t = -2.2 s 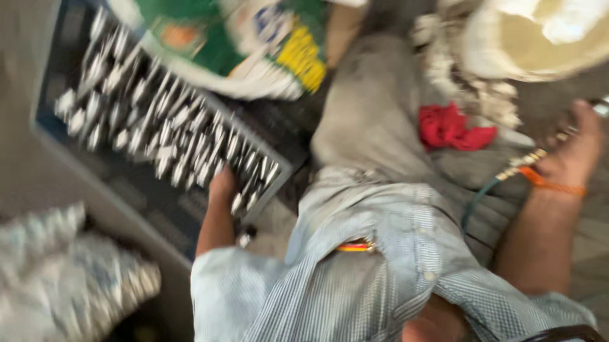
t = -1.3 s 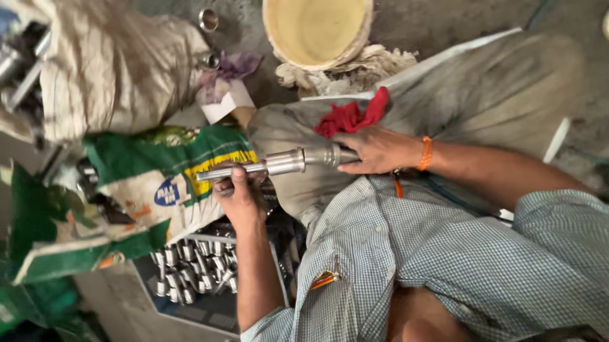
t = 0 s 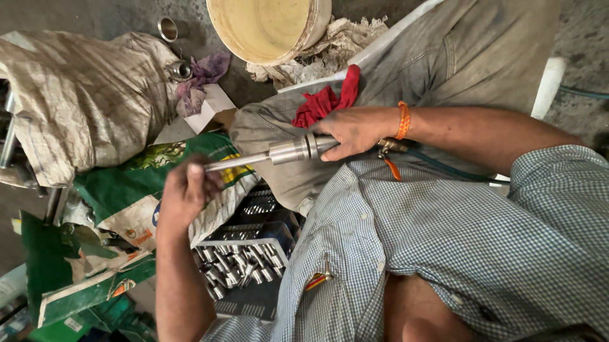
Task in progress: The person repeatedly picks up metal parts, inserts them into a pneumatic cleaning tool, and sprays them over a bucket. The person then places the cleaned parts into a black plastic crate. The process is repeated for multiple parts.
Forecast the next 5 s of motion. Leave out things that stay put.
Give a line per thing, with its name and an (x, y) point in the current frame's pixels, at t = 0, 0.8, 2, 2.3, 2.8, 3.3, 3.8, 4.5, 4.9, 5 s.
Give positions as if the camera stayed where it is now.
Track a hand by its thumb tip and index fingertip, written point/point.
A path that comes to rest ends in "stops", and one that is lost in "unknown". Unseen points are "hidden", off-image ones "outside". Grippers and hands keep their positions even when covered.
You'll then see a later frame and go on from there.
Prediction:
pneumatic tool with orange valve and hose: (328, 143) (355, 39) (356, 74) (344, 72) (347, 71) (337, 81) (334, 80) (343, 66) (345, 61) (345, 60)
steel part with cylindrical head and long stem: (265, 157) outside (310, 20) (298, 24) (303, 30) (296, 34) (295, 32) (299, 22) stops
left hand: (210, 168)/(214, 169) (390, 142)/(382, 117) (331, 48)/(364, 56) (316, 42)/(361, 35) (313, 43)/(354, 47) (313, 49)/(347, 67) (311, 46)/(345, 60) (316, 31)/(348, 51) (320, 29)/(352, 46) (330, 26)/(359, 36)
right hand: (328, 161)/(314, 145) (334, 51)/(341, 48) (363, 91)/(366, 58) (359, 117)/(343, 65) (377, 114)/(361, 71) outside outside (390, 49)/(379, 35) (363, 87)/(341, 51) (354, 101)/(335, 56)

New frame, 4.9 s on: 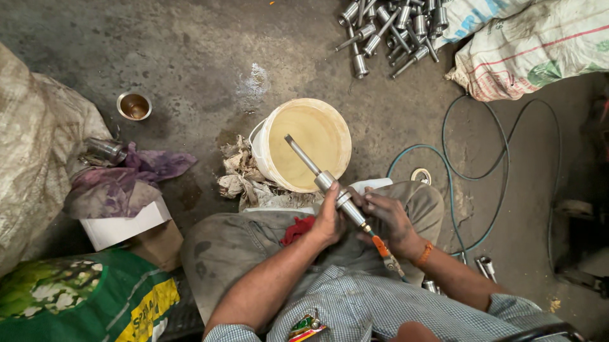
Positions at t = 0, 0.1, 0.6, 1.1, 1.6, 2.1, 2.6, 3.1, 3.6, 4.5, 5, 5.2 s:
pneumatic tool with orange valve and hose: (354, 212) (353, 211) (373, 187) (376, 170) (359, 165) (352, 164) (368, 201) (360, 207) (425, 255) (349, 192) (346, 175) (339, 182)
steel part with cylindrical head and long stem: (317, 172) (318, 171) (321, 162) (326, 156) (313, 156) (311, 157) (328, 167) (337, 156) (422, 204) (335, 144) (405, 117) (405, 98)
left hand: (333, 184)/(355, 202) (334, 183)/(354, 197) (352, 186)/(365, 186) (366, 197)/(363, 177) (369, 215)/(366, 194) (370, 216)/(364, 193) (333, 171)/(355, 169) (337, 156)/(354, 171) (447, 236)/(436, 205) (361, 164)/(327, 129) (426, 80)/(408, 72) (418, 81)/(404, 82)
right hand: (363, 233)/(370, 207) (362, 242)/(364, 208) (410, 199)/(380, 180) (424, 167)/(380, 167) (403, 159)/(368, 158) (390, 159)/(361, 158) (399, 222)/(384, 193) (379, 232)/(393, 221) (419, 265)/(392, 268) (343, 198)/(346, 174) (341, 191)/(345, 175) (343, 201)/(342, 175)

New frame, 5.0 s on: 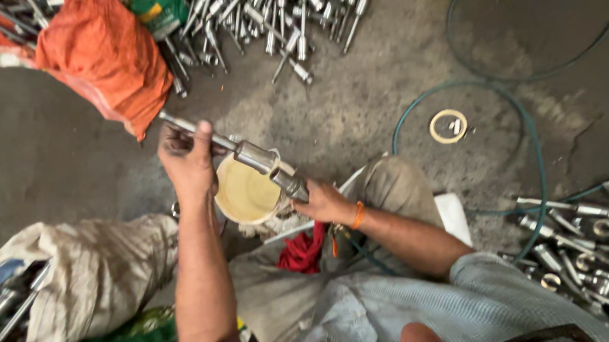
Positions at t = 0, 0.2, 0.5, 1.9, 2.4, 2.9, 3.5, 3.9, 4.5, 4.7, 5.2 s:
pneumatic tool with orange valve and hose: (295, 187) (287, 198) (287, 198) hidden hidden (336, 174) (298, 210) (292, 291) (299, 293) (299, 296) (298, 287)
steel part with cylindrical head and long stem: (233, 147) (262, 114) (279, 121) hidden hidden hidden hidden hidden hidden hidden hidden
steel part with cylindrical head and long stem: hidden hidden hidden hidden hidden hidden outside outside (243, 318) (241, 323) (243, 310)
left hand: (210, 122)/(201, 124) (253, 99)/(254, 103) (279, 100)/(280, 98) outside outside outside outside outside (241, 318)/(242, 313) outside/(217, 325) (193, 330)/(194, 326)

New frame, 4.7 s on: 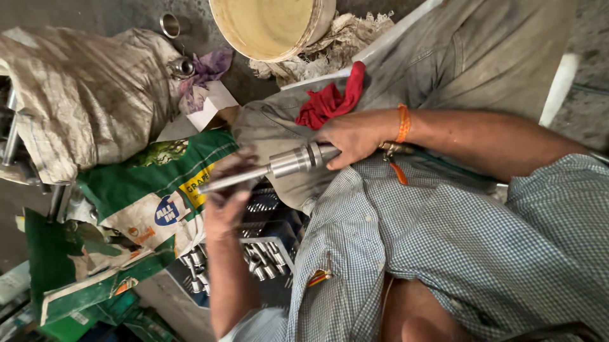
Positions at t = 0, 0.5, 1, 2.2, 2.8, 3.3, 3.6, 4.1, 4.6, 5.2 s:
pneumatic tool with orange valve and hose: (328, 152) (328, 142) (329, 138) (409, 62) (370, 66) (361, 62) (361, 59) (350, 46) (363, 2) outside
steel part with cylindrical head and long stem: (265, 171) (266, 157) (268, 147) outside (324, 9) (311, 19) (312, 19) (297, 16) outside outside
left hand: (241, 191)/(240, 171) (215, 170)/(215, 166) (207, 162)/(210, 157) (396, 53)/(415, 29) (346, 41)/(385, 39) (329, 38)/(372, 32) (326, 35)/(373, 29) (300, 34)/(363, 11) (321, 24)/outside (314, 20)/outside
right hand: (334, 168)/(324, 153) (333, 156)/(318, 143) (331, 154)/(320, 141) (399, 80)/(399, 83) (386, 108)/(384, 58) (387, 116)/(373, 55) (390, 114)/(375, 56) (378, 90)/(372, 37) outside outside

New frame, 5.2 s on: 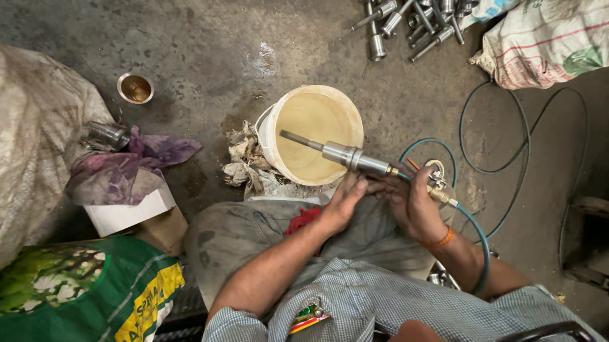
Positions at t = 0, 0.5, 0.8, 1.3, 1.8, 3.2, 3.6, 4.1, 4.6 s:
pneumatic tool with orange valve and hose: (373, 166) (360, 159) (354, 156) (364, 170) (360, 202) (337, 182) (350, 200) (365, 194) (375, 180)
steel part with cylindrical head and long stem: (322, 148) (314, 146) (312, 144) (324, 145) (331, 157) (341, 156) (347, 173) (385, 164) (420, 87)
left hand: (364, 182)/(375, 169) (368, 180)/(378, 168) (363, 180)/(374, 170) (333, 154)/(368, 157) (335, 154)/(353, 168) (387, 185)/(353, 130) (365, 178)/(343, 131) (434, 145)/(424, 120) (432, 70)/(419, 66)
right hand: (427, 168)/(381, 166) (405, 159)/(374, 157) (394, 158)/(368, 154) (394, 183)/(367, 174) (379, 227)/(394, 218) (331, 199)/(332, 172) (346, 215)/(342, 185) (359, 211)/(357, 184) (368, 197)/(369, 172)

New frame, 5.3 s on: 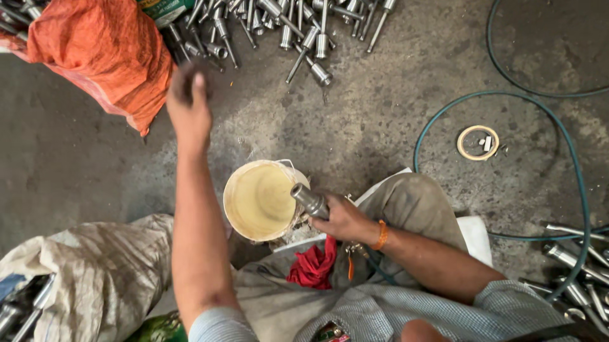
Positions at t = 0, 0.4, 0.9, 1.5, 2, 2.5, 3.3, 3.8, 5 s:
pneumatic tool with orange valve and hose: (312, 201) (324, 198) (345, 203) (372, 209) (353, 193) (345, 214) (315, 330) (313, 321) (316, 317)
steel part with cylindrical head and long stem: hidden hidden hidden hidden hidden hidden outside (250, 341) (263, 336)
left hand: (202, 62)/(195, 43) (249, 303)/(243, 286) outside outside outside outside outside outside/(286, 327) outside
right hand: (311, 220)/(311, 195) (318, 218)/(322, 204) unknown

